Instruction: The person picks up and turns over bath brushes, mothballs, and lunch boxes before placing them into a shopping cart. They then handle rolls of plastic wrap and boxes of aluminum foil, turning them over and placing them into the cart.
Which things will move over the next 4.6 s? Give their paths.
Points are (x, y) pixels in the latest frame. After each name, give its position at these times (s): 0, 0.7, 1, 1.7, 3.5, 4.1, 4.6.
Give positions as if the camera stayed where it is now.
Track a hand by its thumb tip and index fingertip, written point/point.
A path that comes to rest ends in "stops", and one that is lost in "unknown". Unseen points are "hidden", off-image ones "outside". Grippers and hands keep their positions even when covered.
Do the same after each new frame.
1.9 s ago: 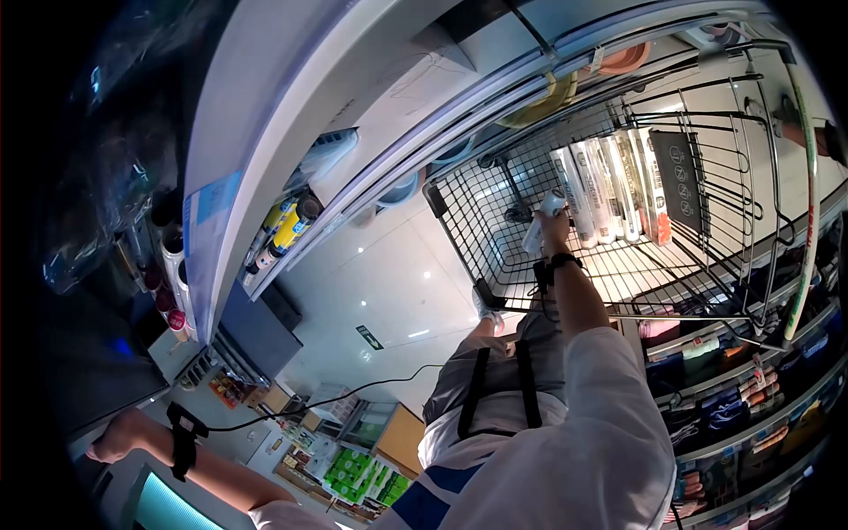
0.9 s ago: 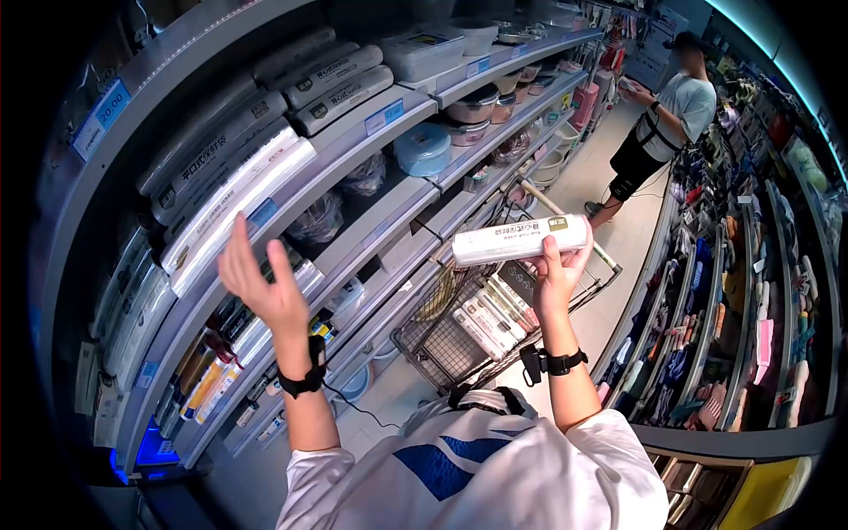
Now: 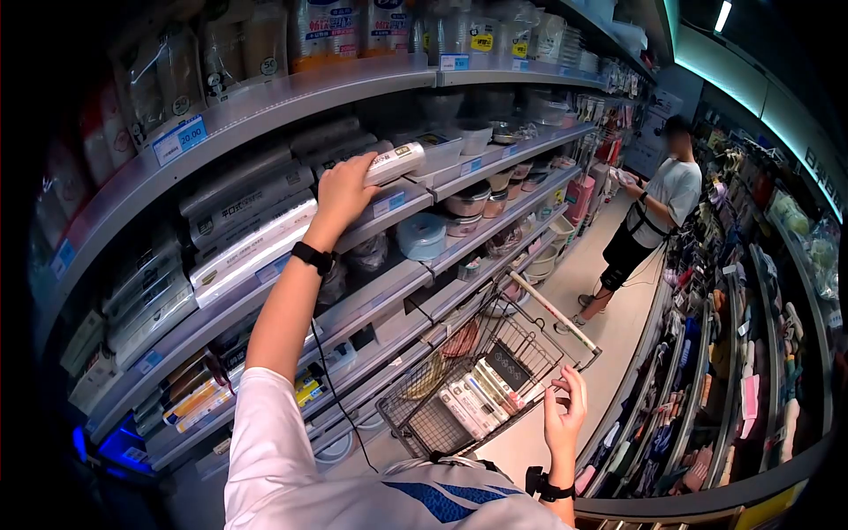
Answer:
short white roll of plastic bags: (378, 168) (382, 183) (386, 183) (385, 186) hidden (376, 188) (376, 188)
long white roll of plastic bags: hidden hidden hidden hidden hidden (469, 383) (478, 410)
left hand: (375, 184)/(376, 152) (392, 199)/(393, 171) (394, 199)/(392, 176) (390, 197)/(386, 188) unknown
right hand: (548, 386)/(561, 365) (551, 391)/(558, 374) (536, 391)/(542, 377) (542, 399)/(541, 388) unknown

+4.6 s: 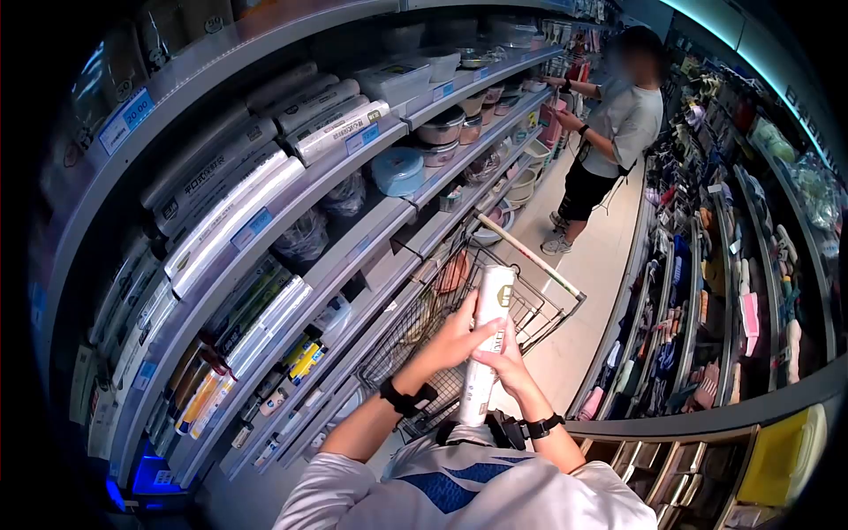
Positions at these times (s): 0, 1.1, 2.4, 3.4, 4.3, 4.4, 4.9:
long white roll of plastic bags: (488, 342) (641, 341) (536, 310) (227, 227) (248, 215) stops
long white roll of plastic bags: hidden (373, 414) (316, 403) (312, 416) (204, 218) (206, 213) (219, 199)
left hand: (492, 312)/(477, 280) (404, 419)/(376, 406) (274, 441)/(288, 417) (279, 441)/(274, 424) (161, 242)/(163, 231) (159, 232)/(168, 221) (168, 234)/(194, 212)
right hand: (480, 349)/(495, 311) (670, 353)/(671, 337) (543, 340)/(555, 312) (194, 249)/(186, 221) (447, 331)/(447, 309) (454, 331)/(455, 309) (457, 341)/(457, 318)

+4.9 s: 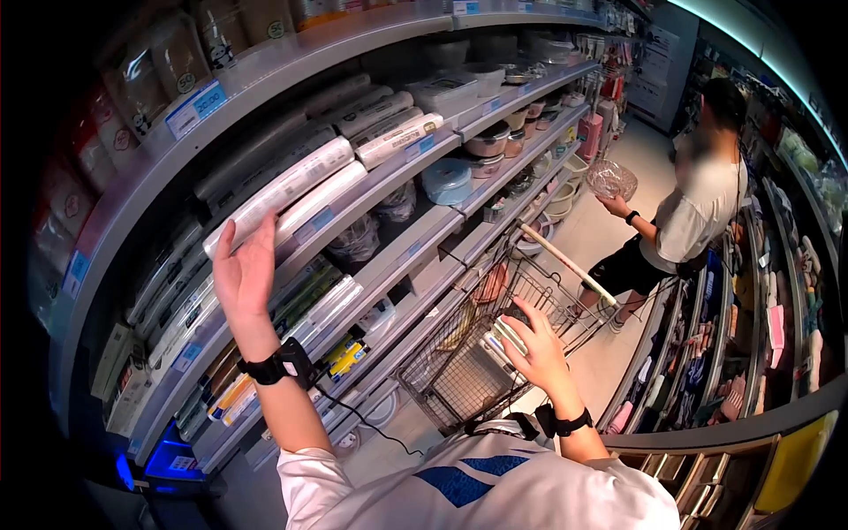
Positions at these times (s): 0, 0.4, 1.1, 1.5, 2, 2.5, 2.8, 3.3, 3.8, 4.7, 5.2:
Silver-Ion plastic wrap roll: hidden hidden hidden hidden (499, 347) (496, 346) (480, 340) (378, 443) (555, 480) (502, 527) (235, 505)
Silver-Ion plastic wrap roll: hidden hidden hidden hidden hidden (488, 354) (469, 348) (370, 439) (307, 519) outside (259, 529)
left hand: (230, 221)/(257, 204) (369, 309)/(372, 297) (415, 434)/(413, 434) (423, 438)/(418, 439) (442, 478)/(438, 481) (444, 476)/(441, 478) (438, 452)/(433, 450) (390, 455)/(385, 436) (315, 514)/(298, 507) outside/(297, 529) outside/(247, 513)
right hand: (507, 338)/(508, 317) (535, 340)/(538, 320) (519, 380)/(519, 368) (500, 369)/(507, 358) (500, 362)/(504, 351) (495, 365)/(497, 355) (477, 363)/(482, 349) (389, 465)/(392, 444) (553, 464)/(564, 457) (494, 511)/(507, 509) (239, 494)/(242, 473)

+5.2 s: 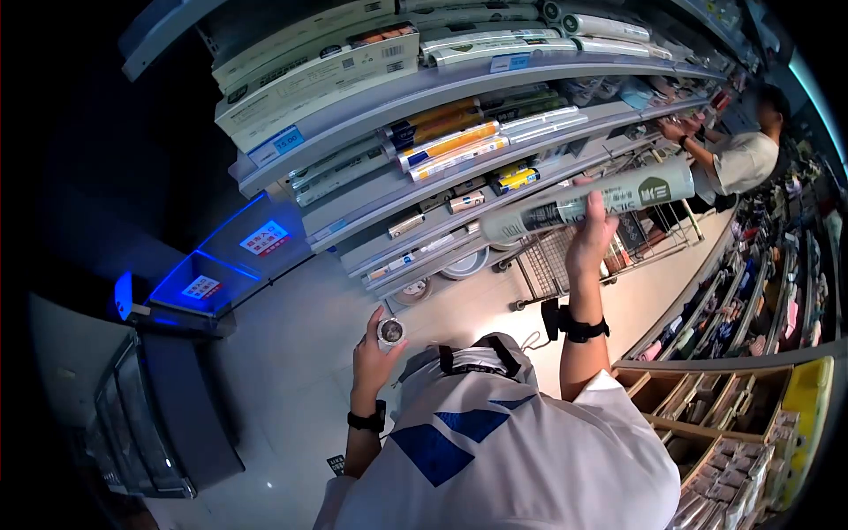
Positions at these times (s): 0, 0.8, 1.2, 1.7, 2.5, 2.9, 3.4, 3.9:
Silver-Ion plastic wrap roll: (590, 201) (413, 112) (485, 17) stops
Silver-Ion plastic wrap roll: (390, 333) (357, 303) (355, 305) (382, 269) (501, 37) (494, 32) hidden hidden
left hand: (406, 341)/(381, 307) (376, 306)/(343, 281) (376, 305)/(353, 287) (404, 267)/(365, 236) (402, 249)/(376, 219) (394, 269)/(375, 246) (419, 314)/(416, 295) (485, 334)/(490, 307)
right hand: (591, 191)/(580, 178) (397, 82)/(384, 21) (496, 19)/outside (441, 133)/(431, 109) (550, 36)/(532, 5) (503, 39)/(494, 12) (510, 246)/(509, 229) (552, 280)/(554, 268)

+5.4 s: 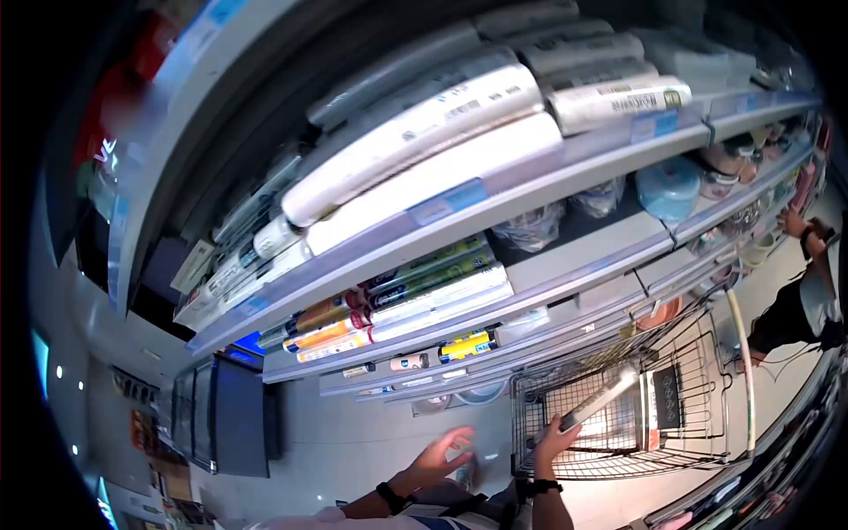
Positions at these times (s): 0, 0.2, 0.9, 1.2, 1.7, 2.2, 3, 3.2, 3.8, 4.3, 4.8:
Silver-Ion plastic wrap roll: (596, 401) (513, 415) (260, 341) (229, 219) (252, 218) hidden hidden hidden hidden hidden hidden
aluminum foil box: hidden hidden hidden hidden hidden hidden (649, 411) (649, 411) (646, 413) (641, 414) (622, 417)
left hand: (471, 456)/(470, 426) (443, 438)/(417, 388) (252, 351)/(229, 313) (220, 250)/(209, 219) (221, 264)/(228, 242) (255, 329)/(242, 300) (610, 438)/(611, 430) (637, 387)/(636, 386) (637, 369)/(640, 371) (630, 381)/(624, 376) (596, 396)/(584, 384)
right hand: (555, 414)/(569, 413) (515, 429)/(529, 419) (389, 430)/(352, 435) (426, 447)/(415, 437) (467, 499)/(475, 498) outside (729, 464)/(753, 452) (740, 416)/(750, 401) (741, 409)/(747, 403) (741, 411)/(746, 406) (743, 410)/(756, 396)

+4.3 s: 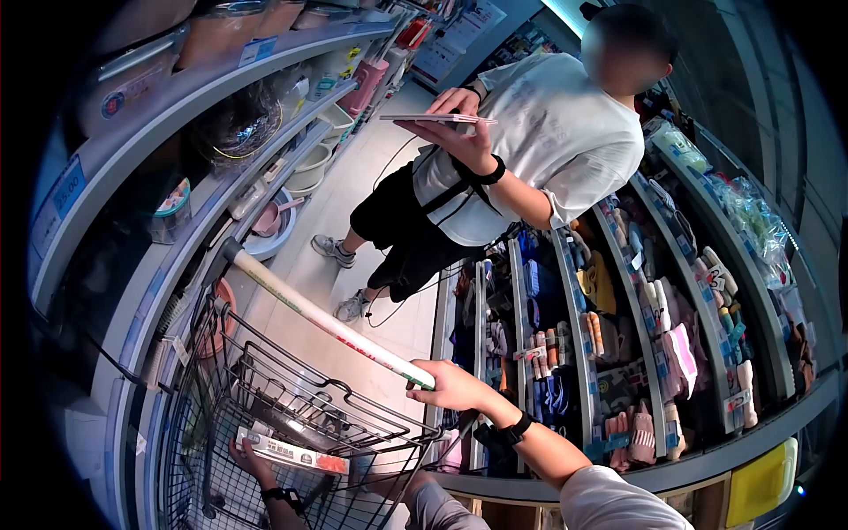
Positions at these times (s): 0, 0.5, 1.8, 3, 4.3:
aluminum foil box: (292, 453) outside hidden hidden hidden
left hand: (242, 436)/(233, 432) outside unknown

